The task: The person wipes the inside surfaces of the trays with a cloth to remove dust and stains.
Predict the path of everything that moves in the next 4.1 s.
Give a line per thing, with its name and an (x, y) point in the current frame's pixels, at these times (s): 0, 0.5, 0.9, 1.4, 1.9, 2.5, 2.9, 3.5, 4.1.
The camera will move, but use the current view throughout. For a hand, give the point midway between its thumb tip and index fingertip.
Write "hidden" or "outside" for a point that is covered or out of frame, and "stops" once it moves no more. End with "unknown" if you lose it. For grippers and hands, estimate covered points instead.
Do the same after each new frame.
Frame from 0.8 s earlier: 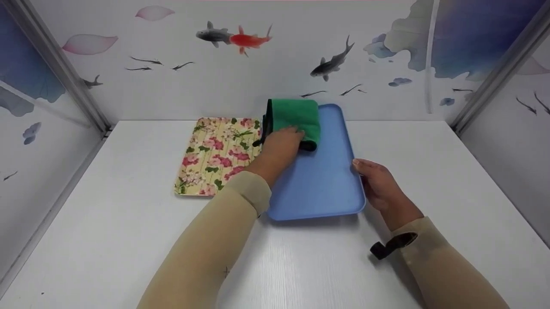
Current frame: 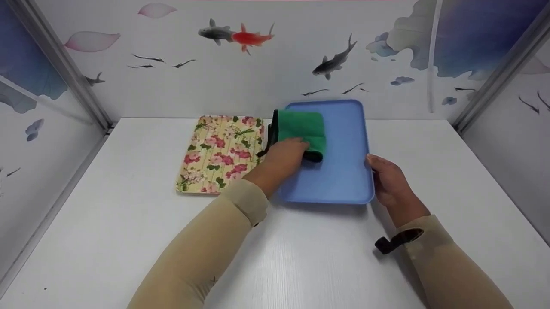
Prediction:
blue plastic tray: (326, 152) (329, 149) (332, 152) (341, 153) (352, 154) (359, 155) stops
green cloth with black trim: (297, 136) (300, 150) (302, 154) (303, 150) (290, 141) (292, 165) (291, 170) (292, 172) hidden
left hand: (308, 151) (309, 166) (305, 163) (297, 151) (294, 144) (299, 175) (299, 187) (299, 191) unknown
right hand: (366, 158) (368, 157) (373, 158) (382, 156) (395, 155) (401, 157) (400, 161) (398, 166) unknown

